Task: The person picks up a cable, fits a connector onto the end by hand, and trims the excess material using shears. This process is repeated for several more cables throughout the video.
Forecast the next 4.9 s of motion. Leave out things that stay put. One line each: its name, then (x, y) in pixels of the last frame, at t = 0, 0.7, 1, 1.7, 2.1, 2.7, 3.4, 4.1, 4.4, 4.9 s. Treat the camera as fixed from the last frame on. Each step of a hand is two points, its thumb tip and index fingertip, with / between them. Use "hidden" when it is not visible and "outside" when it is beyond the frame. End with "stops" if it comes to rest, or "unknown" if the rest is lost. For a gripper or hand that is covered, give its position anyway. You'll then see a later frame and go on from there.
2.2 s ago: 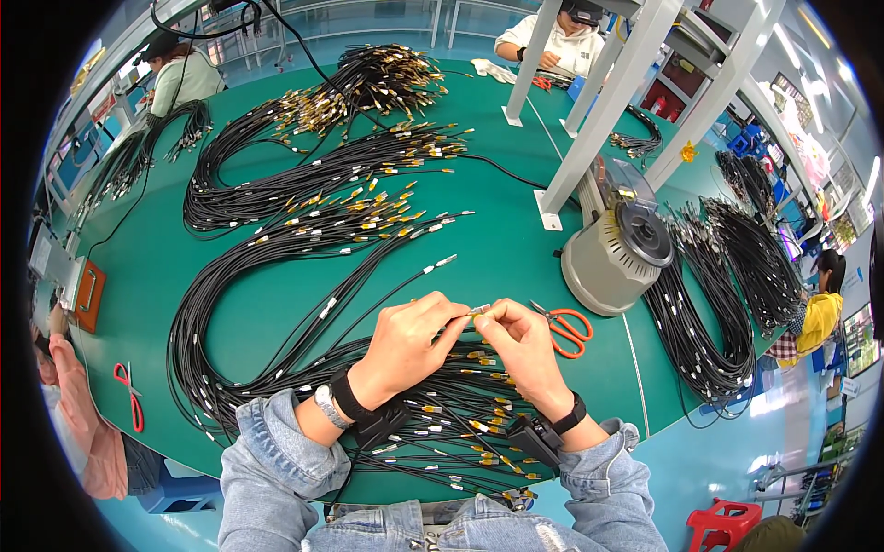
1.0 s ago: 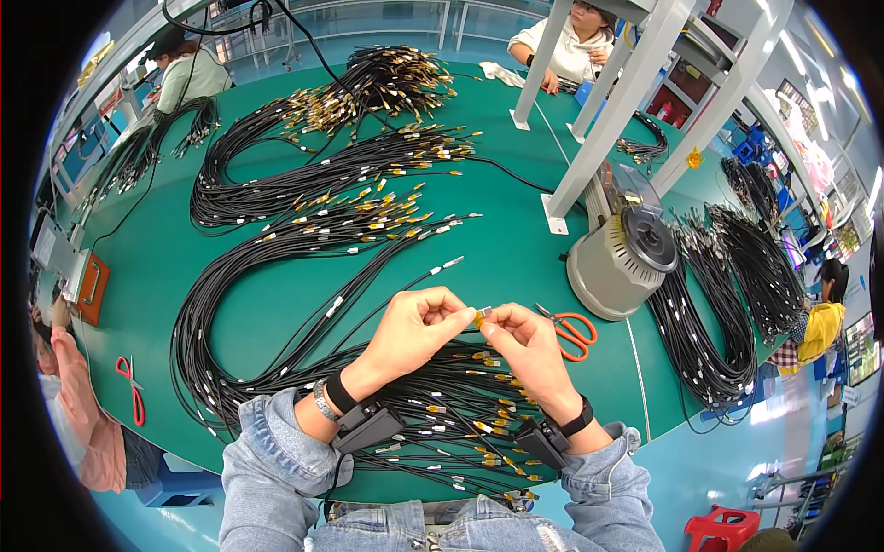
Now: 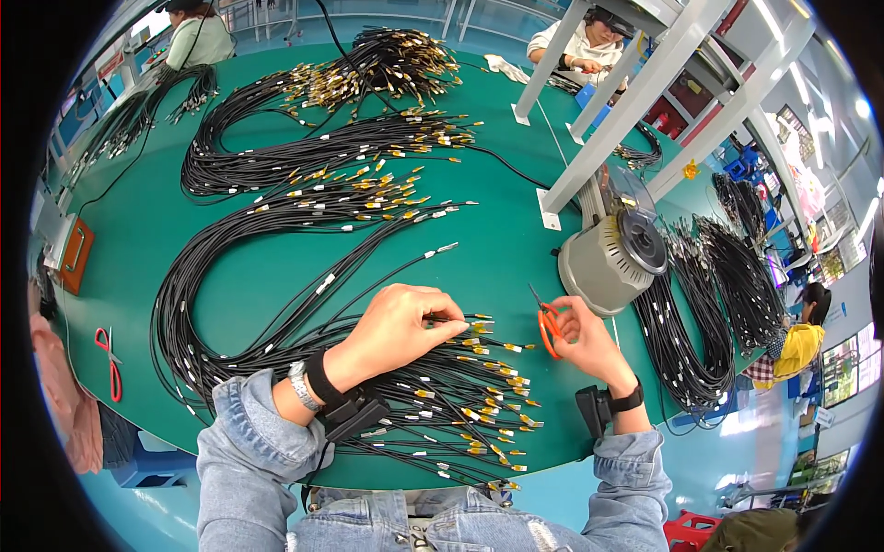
orange-handled shears: (548, 322) (504, 377) (506, 374) (508, 368) (507, 367) (508, 368) (537, 326) (554, 306) stops
black cable with metal connector: (470, 327) (457, 360) (458, 360) (458, 353) (459, 353) (459, 355) (456, 339) (468, 297) stops
left hand: (461, 324)/(456, 320) (443, 362)/(443, 355) (446, 364)/(444, 356) (449, 355)/(447, 354) (446, 355)/(444, 354) (448, 357)/(444, 354) (442, 347)/(440, 346) (451, 306)/(465, 288) stops
right hand: (554, 344)/(555, 310) (503, 396)/(490, 353) (508, 390)/(493, 351) (510, 386)/(494, 349) (509, 386)/(493, 347) (506, 385)/(493, 349) (528, 340)/(527, 304) (468, 320)/(462, 317) (470, 322)/(470, 321) (474, 319)/(477, 304)

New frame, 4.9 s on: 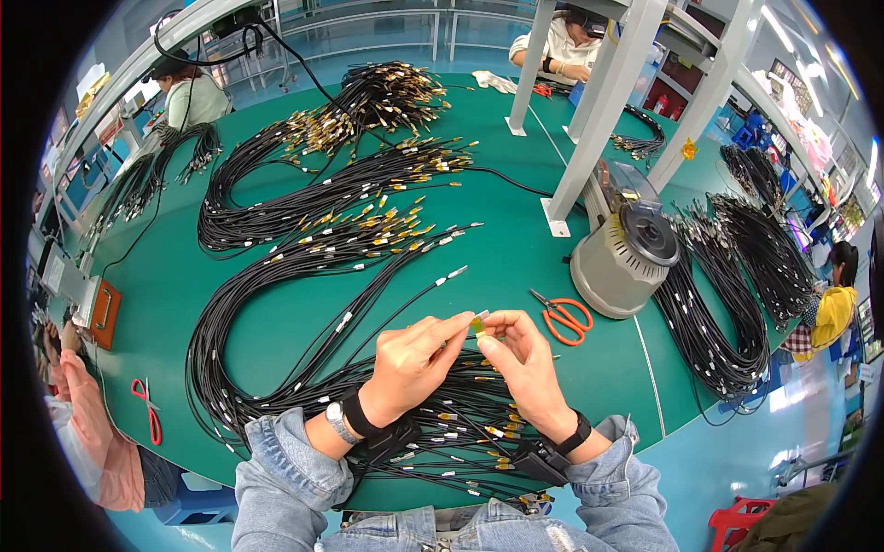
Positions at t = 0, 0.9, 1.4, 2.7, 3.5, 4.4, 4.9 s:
black cable with metal connector: (475, 319) (472, 331) (475, 335) (473, 351) hidden hidden hidden
black cable with metal connector: (441, 282) (441, 282) (441, 282) (441, 282) (441, 282) (444, 287) (464, 294)
piece of yellow tape: hidden hidden hidden hidden hidden (679, 218) (578, 265)
left hand: (461, 332)/(469, 313) (465, 339)/(463, 333) (467, 339)/(466, 347) (466, 346)/(464, 378) (443, 327)/(439, 309) (410, 311)/(404, 302) (444, 313)/(436, 293)
right hand: (482, 341)/(485, 325) (481, 340)/(480, 342) (482, 341)/(482, 342) (478, 351)/(480, 346) (615, 264)/(605, 257) (670, 229)/(676, 220) (593, 276)/(583, 265)

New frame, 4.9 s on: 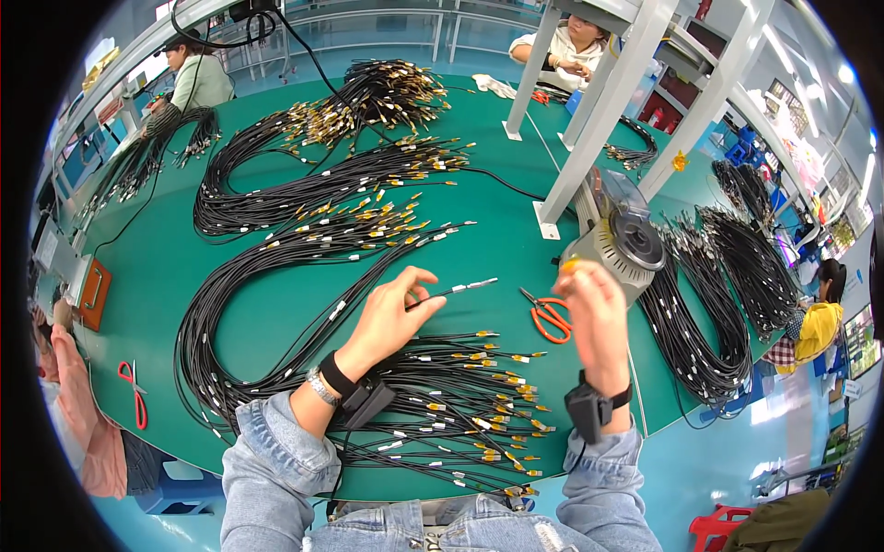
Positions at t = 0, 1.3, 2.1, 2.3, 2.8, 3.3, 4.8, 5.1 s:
black cable with metal connector: (457, 288) (491, 326) (484, 325) (484, 328) (488, 331) (488, 329) (488, 326) (485, 319)
piece of yellow tape: (569, 265) (525, 282) (488, 338) (488, 339) (489, 340) (489, 338) (486, 334) (484, 322)
left hand: (437, 306)/(430, 286) (481, 331)/(482, 315) (477, 336)/(480, 333) (478, 337)/(479, 335) (477, 341)/(478, 338) (478, 339)/(478, 339) (479, 328)/(470, 342) (475, 331)/(470, 325)
right hand: (583, 276)/(574, 265) (503, 321)/(517, 286) (490, 342)/(491, 351) (490, 342)/(493, 353) (489, 343)/(496, 355) (491, 340)/(496, 354) (482, 347)/(480, 341) (486, 338)/(485, 335)

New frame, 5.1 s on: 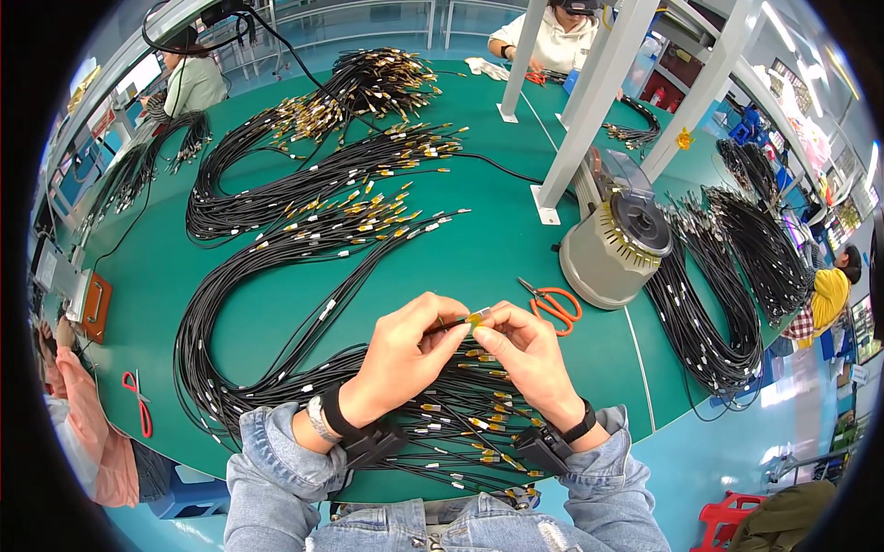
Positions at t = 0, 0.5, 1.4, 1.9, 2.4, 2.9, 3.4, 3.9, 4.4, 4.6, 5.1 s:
black cable with metal connector: (468, 320) (466, 319) (469, 327) (467, 322) (473, 335) (470, 356) hidden hidden hidden hidden hidden
black cable with metal connector: hidden hidden hidden hidden hidden hidden hidden hidden (490, 325) (499, 302) (498, 296)
small bunch of black cables: (384, 247) (384, 247) (384, 247) (384, 247) (384, 247) (384, 247) (384, 247) (376, 257) (402, 297) (382, 281) (403, 279)
piece of yellow tape: (475, 319) (474, 319) (477, 326) (474, 319) (480, 334) (475, 352) hidden hidden hidden hidden hidden
left hand: (465, 329)/(459, 322) (455, 325)/(455, 320) (458, 329)/(458, 338) (458, 318)/(464, 338) (468, 330)/(468, 357) (470, 358)/(466, 383) (448, 317)/(444, 306) (380, 272)/(372, 262) (394, 300)/(387, 305) (382, 289)/(374, 290) (451, 330)/(449, 319)
right hand: (478, 336)/(477, 332) (477, 336)/(475, 335) (478, 334)/(478, 334) (478, 334)/(476, 328) (477, 343)/(476, 331) (474, 361)/(475, 356) (559, 279)/(542, 282) (558, 275)/(549, 286) (542, 280)/(532, 288) (521, 286)/(512, 294) (532, 281)/(523, 285)

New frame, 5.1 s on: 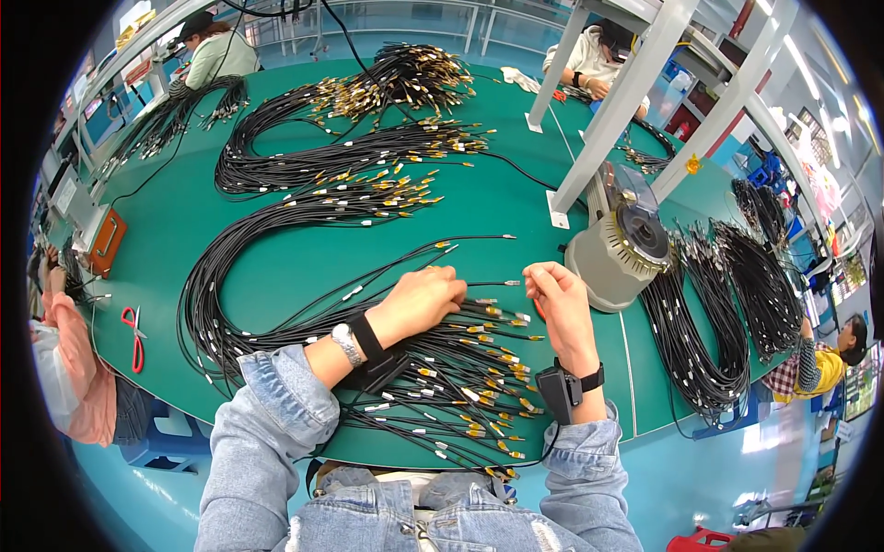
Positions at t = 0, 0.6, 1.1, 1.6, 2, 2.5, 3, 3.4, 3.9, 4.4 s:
black cable with metal connector: (503, 283) (519, 302) (513, 319) (522, 312) (503, 274) (490, 282) (493, 286) (495, 287) (502, 287) (495, 281)
piece of yellow tape: hidden hidden hidden (670, 239) (616, 245) (497, 288) stops
left hand: (455, 308)/(454, 298) (496, 303)/(496, 293) (494, 319)/(493, 311) (503, 312)/(507, 303) (489, 287)/(490, 280) (482, 298)/(481, 291) (485, 305)/(484, 296) (487, 306)/(484, 297) (484, 305)/(494, 278) (474, 297)/(494, 274)
right hand: (536, 269)/(527, 273) (604, 264)/(594, 263) (674, 236)/(670, 237) (672, 237)/(672, 242) (606, 256)/(602, 259) (499, 298)/(499, 294) (500, 299)/(501, 295) (499, 298)/(501, 296) (500, 301)/(501, 298) (501, 304)/(491, 294)

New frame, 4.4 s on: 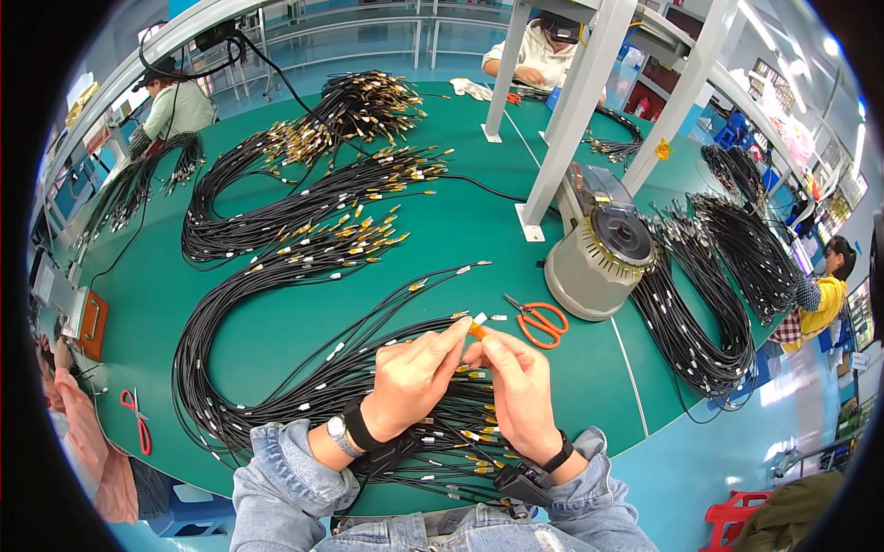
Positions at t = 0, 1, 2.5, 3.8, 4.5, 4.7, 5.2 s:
black cable with metal connector: (474, 323) (476, 327) (471, 338) (473, 347) (474, 357) (497, 370) hidden
small bunch of black cables: (394, 297) (394, 297) (394, 297) (394, 297) (394, 297) (394, 297) (412, 288)
piece of yellow tape: (477, 331) (476, 332) (476, 337) (473, 347) (496, 365) (503, 370) hidden
left hand: (456, 341)/(470, 318) (459, 342)/(470, 321) (461, 341)/(462, 356) (461, 353)/(460, 346) (469, 366)/(464, 378) (482, 377)/(479, 375) (411, 322)/(410, 307)
right hand: (484, 345)/(472, 336) (485, 347)/(482, 349) (477, 352)/(475, 349) (481, 350)/(480, 347) (478, 363)/(481, 352) (534, 329)/(530, 318) (659, 231)/(656, 237)

